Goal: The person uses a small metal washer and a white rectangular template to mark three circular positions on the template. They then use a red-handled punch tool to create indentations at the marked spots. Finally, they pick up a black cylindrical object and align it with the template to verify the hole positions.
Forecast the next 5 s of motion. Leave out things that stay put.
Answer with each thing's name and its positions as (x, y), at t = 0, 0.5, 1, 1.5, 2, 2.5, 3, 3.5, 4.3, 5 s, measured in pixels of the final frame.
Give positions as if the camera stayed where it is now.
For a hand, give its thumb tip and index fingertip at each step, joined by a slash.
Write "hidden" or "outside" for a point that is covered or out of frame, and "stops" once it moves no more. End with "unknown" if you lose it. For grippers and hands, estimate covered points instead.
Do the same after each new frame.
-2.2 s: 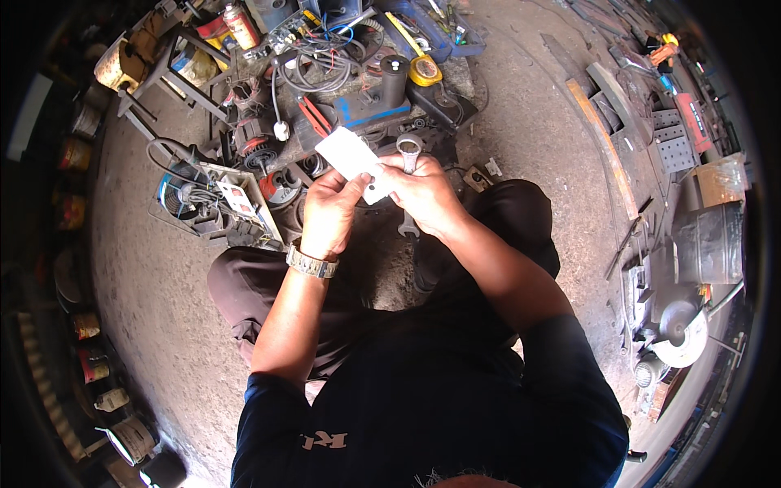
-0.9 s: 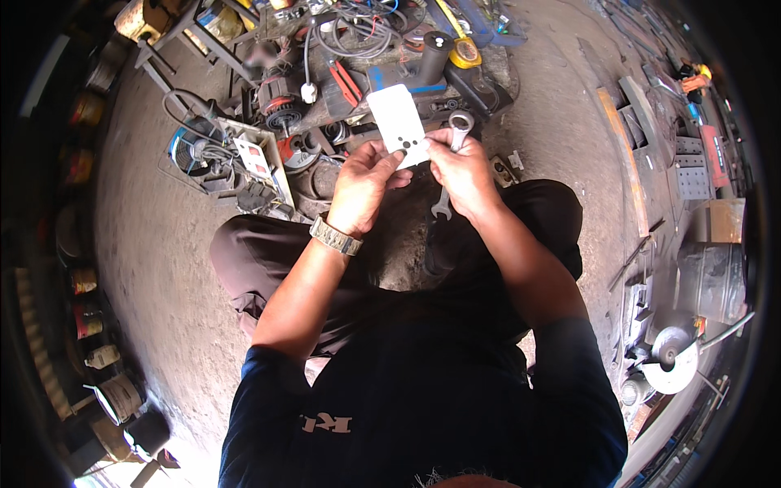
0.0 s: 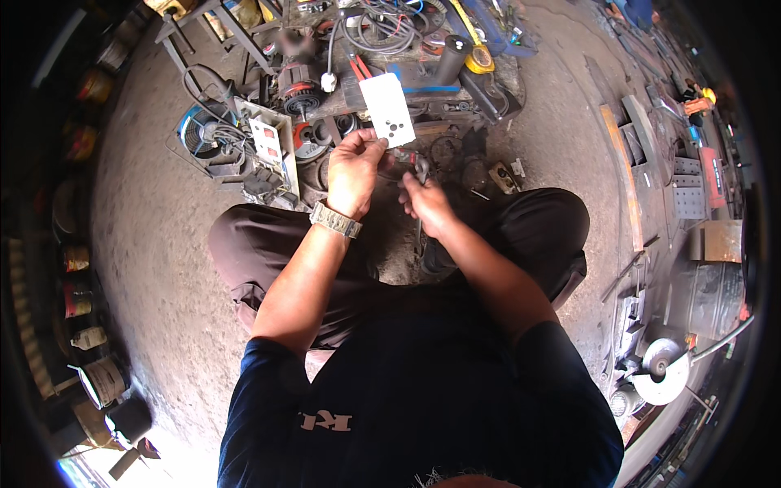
white template card with holes: (387, 111) (341, 122) (338, 113) (326, 123) (347, 126) (398, 89) (399, 91) (400, 91) (401, 94) (395, 160)
steel combination wrench: (420, 201) (394, 233) (410, 235) (403, 234) stops
red utility knife: (360, 67) (360, 67) (360, 67) (357, 66) (375, 79) (421, 99) (412, 92) (412, 87) (451, 149) (434, 118)
left hand: (382, 141)/(382, 136) (342, 148)/(343, 145) (330, 134)/(335, 136) (313, 137)/(316, 135) (327, 131)/(332, 132) (383, 81)/(384, 83) (387, 83)/(382, 87) (389, 82)/(381, 83) (385, 84)/(382, 89) (388, 142)/(390, 142)
right hand: (404, 174)/(399, 186) (378, 214)/(385, 216) (397, 201)/(405, 199) (370, 82)/(376, 74) (382, 105)/(390, 100) (422, 128)/(424, 97) (421, 121)/(416, 94) (429, 117)/(418, 92) (460, 173)/(462, 162) (409, 140)/(401, 130)

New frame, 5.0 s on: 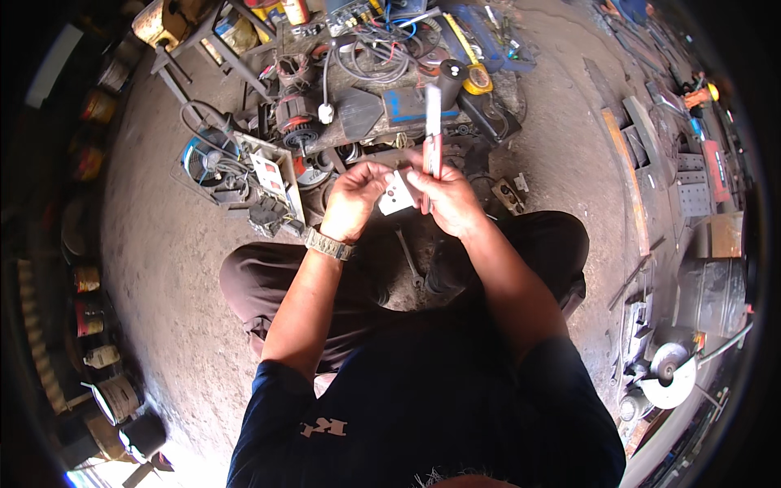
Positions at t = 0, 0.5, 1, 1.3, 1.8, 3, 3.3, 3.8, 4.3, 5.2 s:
white template card with holes: (395, 194) (395, 216) (419, 221) (406, 212) (443, 164) (386, 182) (384, 177) (388, 172) (386, 169) (366, 171)
white card offcut: hidden (417, 202) (437, 196) (408, 187) (194, 215) hidden hidden hidden hidden hidden
red utility knife: (432, 154) (430, 180) (462, 177) (447, 191) (480, 137) (406, 136) (389, 104) (401, 103) (404, 113) (498, 149)
left hand: (387, 177)/(389, 176) (395, 198)/(396, 201) (410, 208)/(413, 206) (403, 201)/(403, 198) (205, 234)/(206, 230) (388, 184)/(390, 181) (387, 178)/(389, 177) (391, 174)/(393, 173) (388, 172)/(390, 169) (365, 173)/(367, 168)
right hand: (409, 174)/(400, 162) (423, 192)/(422, 187) (441, 192)/(437, 184) (426, 201)/(423, 184) (458, 154)/(457, 133) (404, 151)/(406, 136) (403, 130)/(391, 98) (407, 134)/(404, 107) (406, 143)/(407, 117) (503, 165)/(496, 151)

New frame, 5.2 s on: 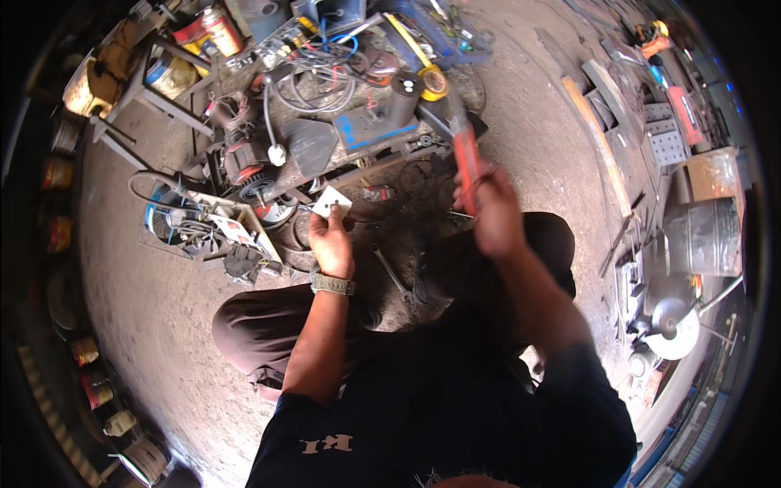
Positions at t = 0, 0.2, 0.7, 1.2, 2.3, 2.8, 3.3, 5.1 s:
white template card with holes: (332, 205) (331, 204) (336, 208) (350, 208) (374, 197) (338, 193) (327, 200) (371, 209)
red utility knife: (467, 161) (507, 113) (464, 100) (472, 102) stops
black metal cylinder: (404, 99) (404, 99) (404, 99) (404, 99) (397, 191) (389, 184) (407, 96) (418, 92)
left hand: (332, 207)/(332, 201) (332, 206)/(332, 200) (340, 211)/(339, 207) (353, 213)/(352, 210) (370, 202)/(367, 183) (332, 198)/(336, 184) (327, 204)/(325, 194) (371, 216)/(370, 205)
right hand: (475, 178)/(466, 164) (519, 123)/(509, 115) (478, 106)/(472, 99) (412, 119)/(417, 81) (414, 200)/(385, 184) (419, 173)/(392, 154) (392, 77)/(420, 63) (412, 58)/(413, 77)

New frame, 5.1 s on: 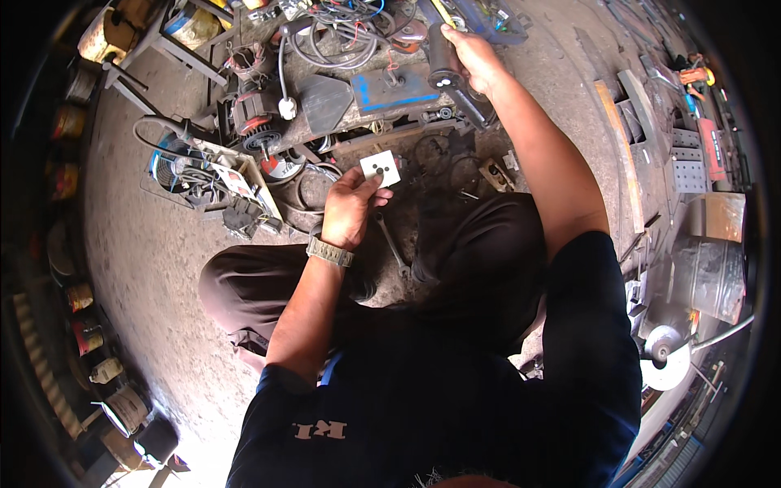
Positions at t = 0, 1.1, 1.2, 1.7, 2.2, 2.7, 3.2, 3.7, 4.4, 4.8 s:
white template card with holes: (379, 170) (381, 174) (385, 171) (384, 172) (383, 172) (381, 173) (379, 174) (381, 169) (364, 180) (346, 190)
black metal cylinder: (444, 57) (413, 70) (420, 68) (415, 69) (416, 69) (409, 68) stops
left hand: (379, 177)/(380, 166) (378, 180)/(368, 160) (379, 178)/(369, 160) (379, 177)/(370, 159) (379, 177)/(369, 158) (376, 178)/(367, 159) (375, 179)/(366, 161) (378, 175)/(378, 169) (361, 186)/(363, 183) (345, 195)/(346, 191)
right hand: (442, 23)/(441, 42) (402, 43)/(414, 42) (405, 42)/(415, 44) (405, 46)/(416, 49) (408, 49)/(416, 51) (406, 52)/(412, 59) (406, 48)/(412, 58) (417, 48)/(418, 56) (436, 77)/(430, 68) (401, 58)/(414, 68)

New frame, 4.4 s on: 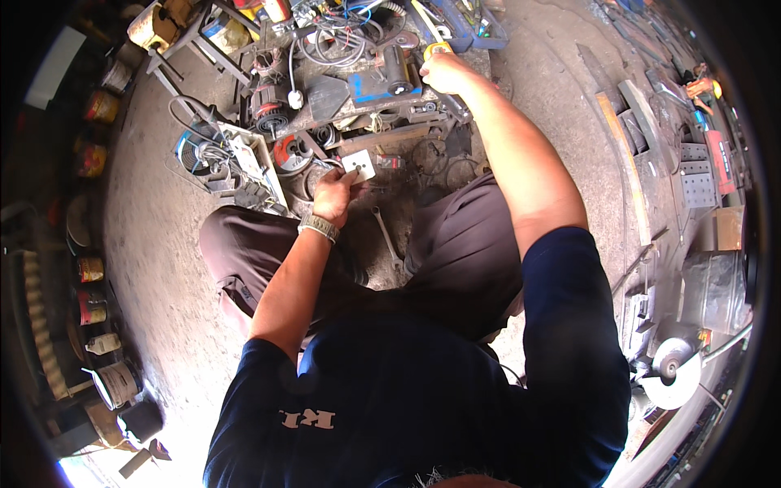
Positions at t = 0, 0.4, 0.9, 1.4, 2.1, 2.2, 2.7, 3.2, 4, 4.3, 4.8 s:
white template card with holes: (358, 167) (342, 176) (355, 166) (357, 167) (354, 169) (354, 169) (354, 169) (355, 171) hidden hidden hidden
black metal cylinder: (395, 70) (399, 70) (404, 74) (396, 56) (373, 29) (373, 27) (378, 27) (376, 36) (372, 35) (363, 34) (365, 35)
left hand: (355, 171)/(357, 170) (340, 179)/(342, 177) (353, 170)/(355, 169) (354, 170)/(356, 170) (351, 173)/(354, 172) (351, 172)/(354, 172) (350, 173)/(353, 174) (352, 175)/(353, 173) (372, 119)/(371, 70) (360, 99)/(363, 51) (350, 89)/(370, 50)
right hand: (425, 79)/(421, 72) (396, 65)/(409, 75) (392, 62)/(399, 69) (397, 36)/(387, 43) (388, 15)/(374, 18) (390, 13)/(374, 16) (394, 12)/(376, 14) (387, 22)/(375, 23) (382, 20)/(371, 22) (377, 20)/(366, 23) (378, 17)/(365, 21)

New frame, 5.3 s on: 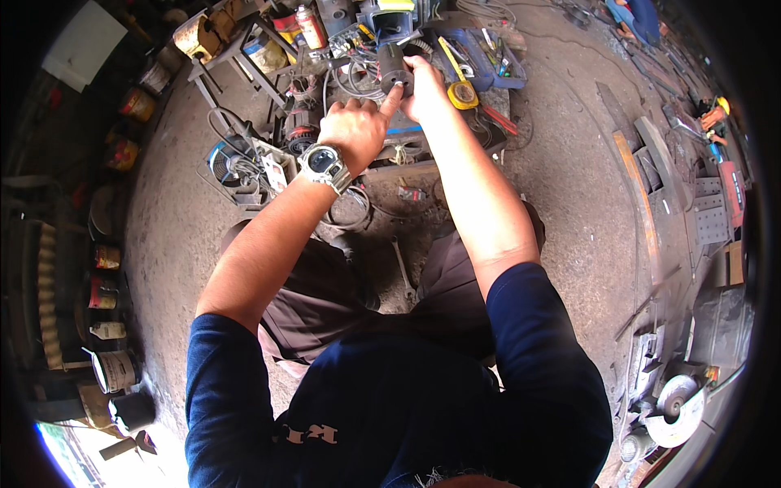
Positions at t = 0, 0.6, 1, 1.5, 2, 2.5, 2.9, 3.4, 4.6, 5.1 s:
black metal cylinder: (394, 71) (390, 69) (410, 73) (400, 80) (396, 78) (398, 73) (400, 88) (396, 84) (396, 77) (397, 76)
left hand: (371, 123)/(396, 85) (386, 134)/(390, 87) (411, 141)/(405, 91) (385, 134)/(399, 92) (372, 132)/(395, 89) (386, 129)/(399, 87) (389, 154)/(395, 122) (383, 150)/(391, 103) (395, 151)/(393, 100) (399, 150)/(391, 102)
right hand: (406, 56)/(391, 59) (405, 53)/(395, 59) (419, 61)/(411, 65) (412, 63)/(403, 65) (408, 61)/(397, 63) (410, 56)/(401, 61) (408, 70)/(401, 74) (404, 66)/(396, 70) stops

